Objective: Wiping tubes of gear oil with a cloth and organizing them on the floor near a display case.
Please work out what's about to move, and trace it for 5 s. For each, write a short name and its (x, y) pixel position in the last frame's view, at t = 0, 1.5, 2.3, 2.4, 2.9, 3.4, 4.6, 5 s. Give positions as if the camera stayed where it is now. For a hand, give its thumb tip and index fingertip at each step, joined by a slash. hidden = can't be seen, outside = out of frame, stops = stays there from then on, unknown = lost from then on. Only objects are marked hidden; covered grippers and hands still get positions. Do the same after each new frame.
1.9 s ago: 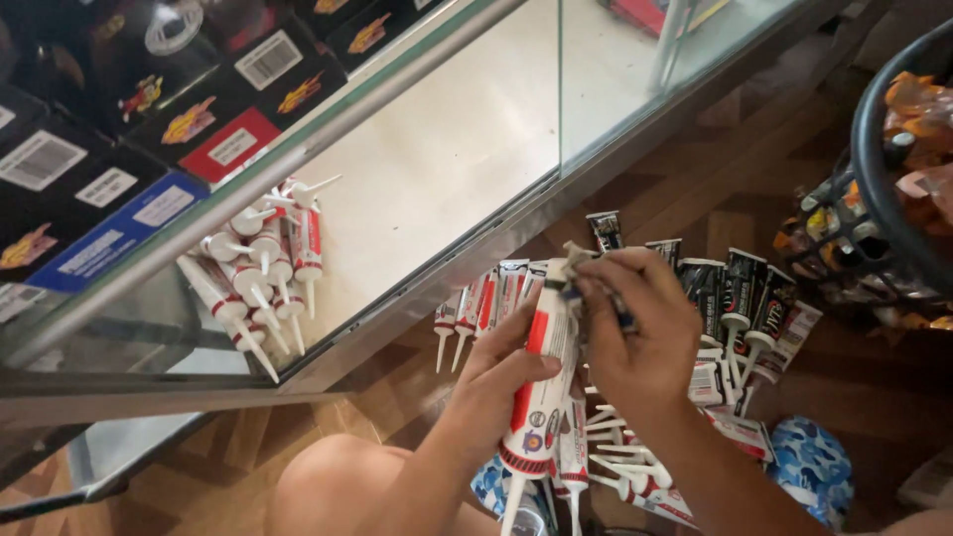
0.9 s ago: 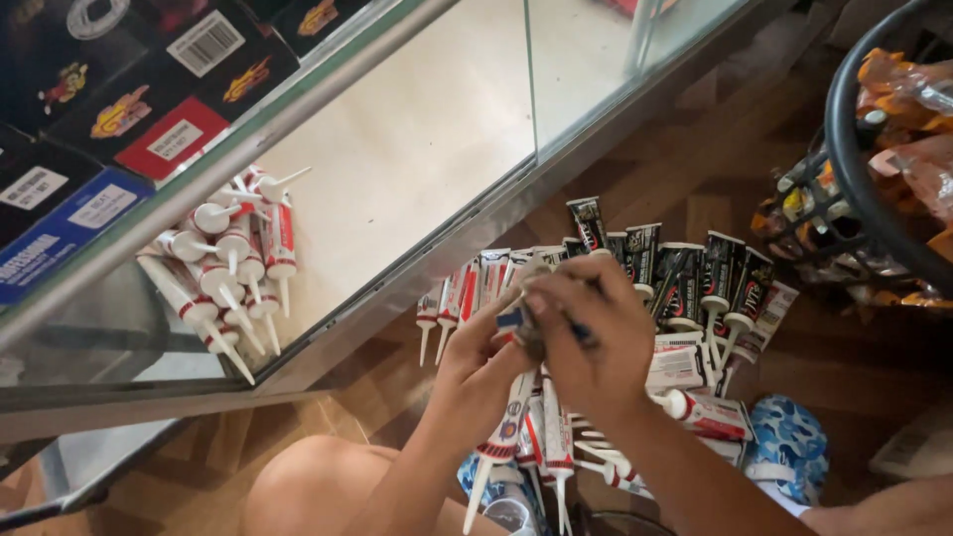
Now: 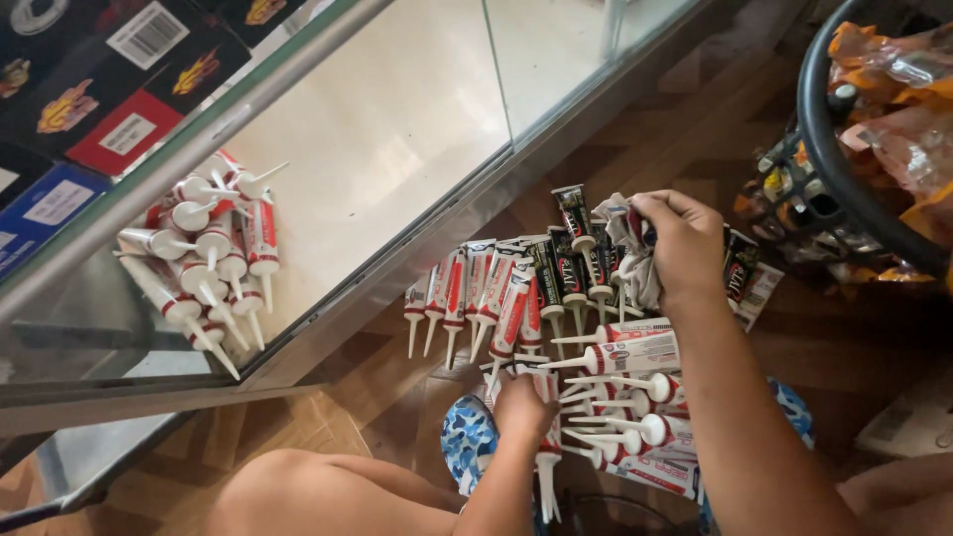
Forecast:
grey wiping cloth: (631, 250) (563, 319) (462, 310) (485, 294) (529, 272) (525, 164) (524, 304) (592, 228)
white and red gear oil tube: (536, 409) (507, 417) (507, 417) (507, 417) (507, 417) (507, 417) hidden hidden
white and red gear oil tube: hidden hidden (488, 343) (497, 330) (495, 347) (464, 318) (509, 337) (488, 332)
left hand: (553, 406)/(531, 391) (279, 220)/(284, 216) (442, 344)/(446, 351) (424, 292)/(441, 313) (507, 301)/(505, 266) (490, 343)/(478, 300) (525, 360)/(505, 333) (519, 349)/(502, 320)
right hand: (643, 201)/(631, 201) (559, 292)/(552, 295) (508, 380)/(462, 303) (501, 362)/(492, 310) (543, 276)/(518, 279) (552, 212)/(552, 191) (536, 355)/(511, 318) (609, 217)/(613, 141)

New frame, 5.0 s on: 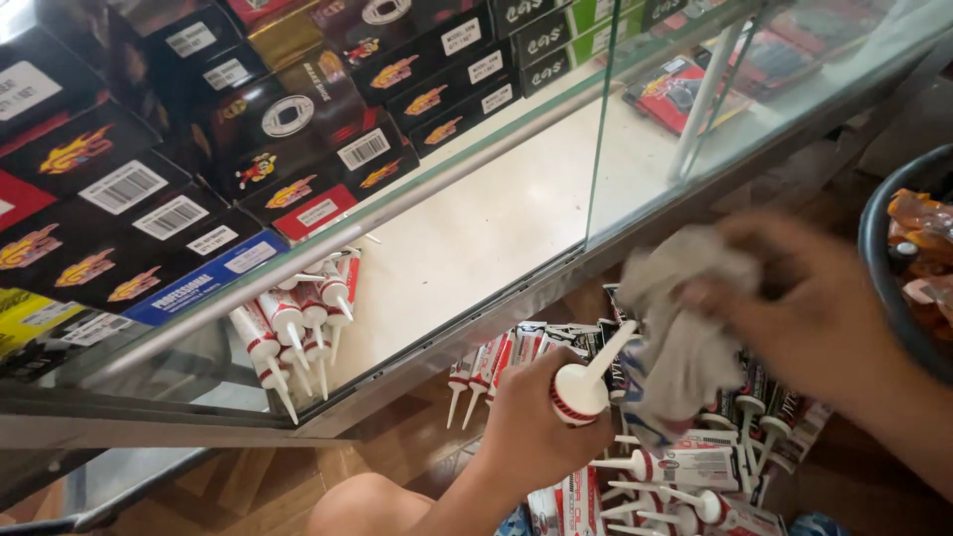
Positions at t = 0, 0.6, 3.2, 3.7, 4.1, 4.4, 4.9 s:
grey wiping cloth: (682, 320) (619, 421) (717, 431) (705, 424) (694, 409) (681, 393) (669, 406)
white and red gear oil tube: (573, 398) (576, 383) (677, 370) (671, 376) (646, 395) (682, 438) (750, 376)
left hand: (603, 419)/(587, 389) (595, 408)/(576, 359) unknown
right hand: (699, 313)/(710, 250) (604, 420)/(599, 402) (728, 427)/(724, 401) (720, 427)/(719, 400) (702, 442)/(704, 404) (727, 459)/(716, 422) (699, 474)/(689, 440)

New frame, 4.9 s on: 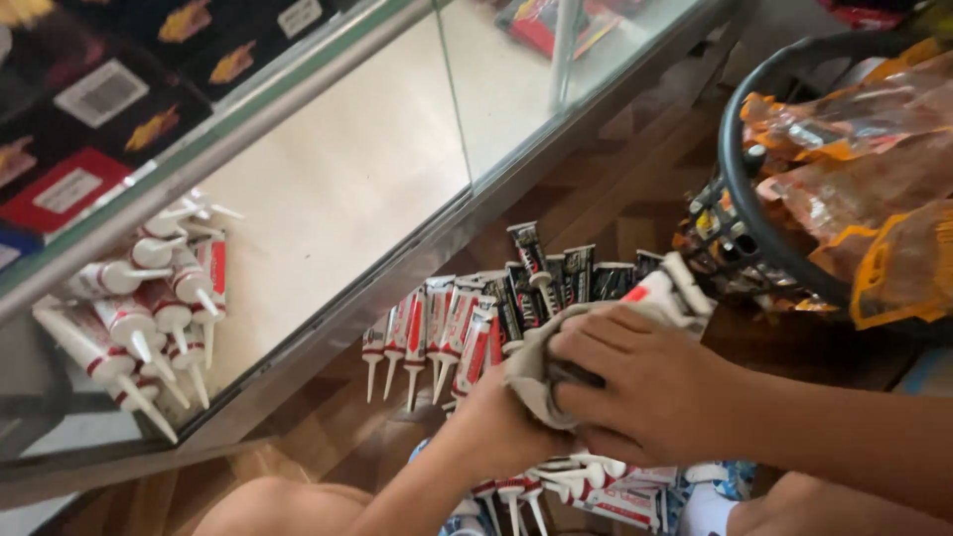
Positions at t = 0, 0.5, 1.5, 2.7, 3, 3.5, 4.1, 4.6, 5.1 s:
grey wiping cloth: (548, 365) (642, 299) (681, 296) (712, 313) (692, 312) (613, 275) (633, 332) (606, 372) (564, 360)
white and red gear oil tube: (633, 316) (537, 353) (494, 424) (499, 425) (499, 425) (499, 425) hidden hidden hidden
white and red gear oil tube: hidden hidden hidden (160, 304) (166, 296) (485, 269) (613, 389) (606, 394) (587, 377)
left hand: (567, 442)/(559, 409) (474, 430)/(478, 375) (499, 476)/(482, 447) (155, 277)/(156, 272) (157, 281)/(157, 279) (411, 356)/(434, 312) (483, 422)/(510, 363) (504, 416)/(526, 380) (517, 396)/(500, 390)
right hand: (583, 428)/(568, 396) (680, 269)/(637, 253) (660, 275)/(673, 260) (711, 320)/(687, 294) (692, 310)/(670, 286) (630, 318)/(645, 281) (672, 343)/(694, 353) (627, 415)/(617, 371) (599, 418)/(581, 375)

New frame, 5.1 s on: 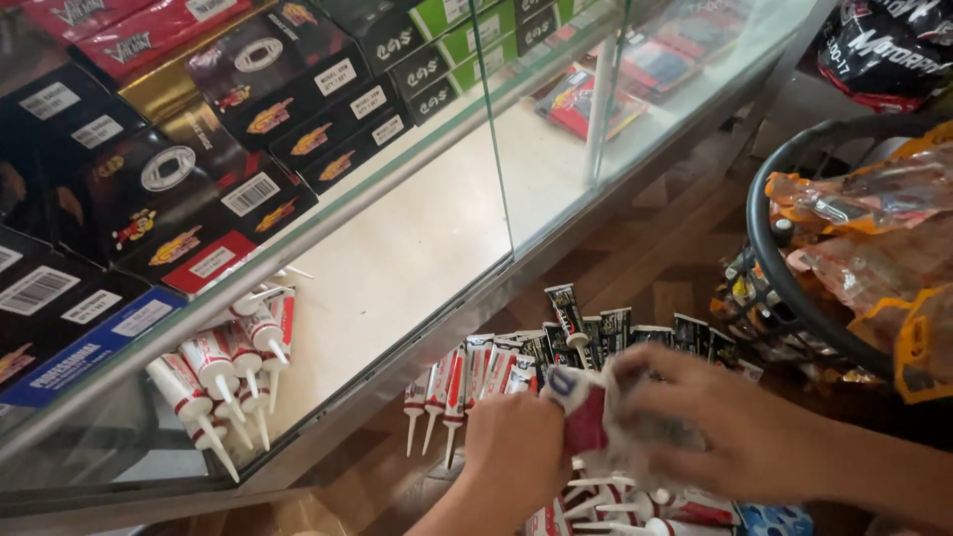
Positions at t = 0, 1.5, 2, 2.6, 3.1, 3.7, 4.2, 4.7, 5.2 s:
grey wiping cloth: (603, 414) (618, 407) (660, 402) (618, 454) (617, 424) (616, 460) (610, 414) (649, 449) (691, 376)
white and red gear oil tube: (625, 432) (680, 377) (631, 416) (661, 439) (653, 416) (661, 448) (677, 427) (660, 452) (588, 412)
left hand: (555, 448)/(538, 441) (569, 455)/(562, 458) (551, 451)/(539, 448) (595, 475)/(586, 462) (568, 455)/(559, 437) (583, 482)/(573, 467) (604, 508)/(596, 482) (582, 482)/(580, 444) (529, 461)/(511, 421)
right hand: (640, 474)/(620, 430) (645, 388)/(640, 366) (689, 421)/(681, 398) (616, 506)/(610, 427) (665, 474)/(614, 391) (636, 510)/(648, 459) (631, 472)/(601, 421) (711, 475)/(697, 461) (722, 413)/(694, 374)

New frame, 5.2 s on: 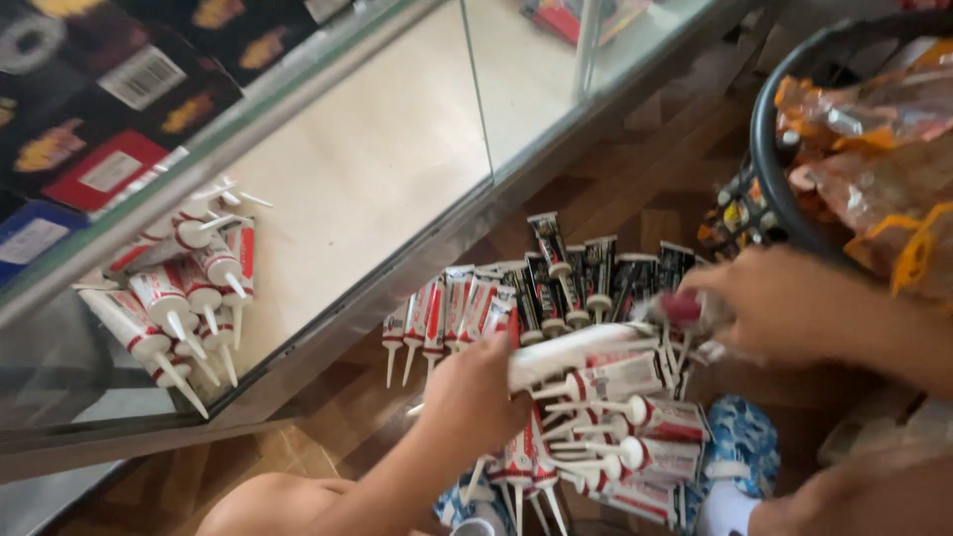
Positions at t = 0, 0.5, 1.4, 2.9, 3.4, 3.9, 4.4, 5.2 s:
grey wiping cloth: (688, 314) (703, 292) (708, 304) (706, 333) (710, 266) (760, 228) (640, 275) (710, 233)
white and red gear oil tube: (578, 351) (496, 415) (530, 422) stops
white and red gear oil tube: hidden hidden hidden (191, 295) (387, 324) (731, 231) (672, 257) (697, 312)
left hand: (516, 400)/(498, 360) (460, 433)/(462, 396) (500, 443)/(514, 391) (216, 292)/(223, 294) (335, 408)/(360, 362) (726, 329)/(702, 194) (614, 289)/(658, 281) (672, 327)/(649, 280)
right hand: (718, 352)/(691, 312) (723, 316)/(725, 286) (727, 328)/(729, 306) (713, 353)/(701, 332) (703, 304)/(690, 234) (777, 235)/(723, 210) (642, 316)/(611, 287) (698, 222)/(688, 201)

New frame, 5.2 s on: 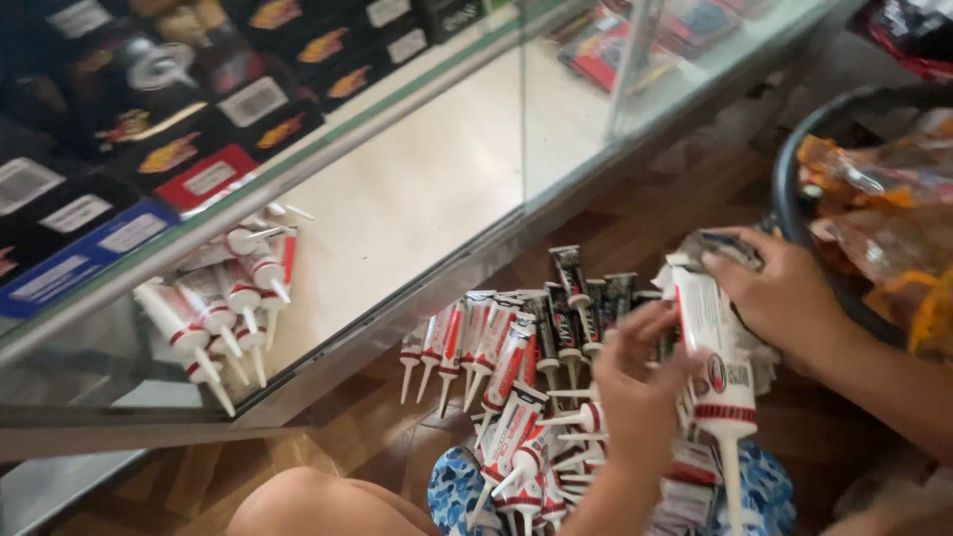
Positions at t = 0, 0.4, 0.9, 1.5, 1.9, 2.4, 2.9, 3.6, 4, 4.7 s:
grey wiping cloth: (725, 275) (674, 261) (688, 301) (743, 320) (740, 326) (766, 328) (763, 351) (708, 305) (677, 373) (657, 341)
white and red gear oil tube: (712, 350) (682, 366) (676, 380) (458, 355) (462, 370) (454, 379) stops
white and red gear oil tube: hidden hidden hidden hidden hidden (251, 259) (262, 263) (611, 281) (700, 313) (675, 311)
left hand: (689, 363)/(667, 317) (632, 334)/(686, 328) (673, 358)/(678, 343) (467, 376)/(450, 363) (463, 373)/(450, 357) (290, 274)/(291, 279) (283, 271)/(255, 270) (567, 363)/(584, 274) (599, 330)/(669, 300) (616, 326)/(661, 332)
right hand: (714, 265)/(705, 244) (667, 319)/(660, 265) (685, 285)/(685, 277) (717, 301)/(717, 294) (717, 313)/(715, 307) (736, 319)/(732, 304) (733, 339)/(725, 331) (732, 271)/(698, 245) (640, 408)/(640, 384) (643, 371)/(623, 318)

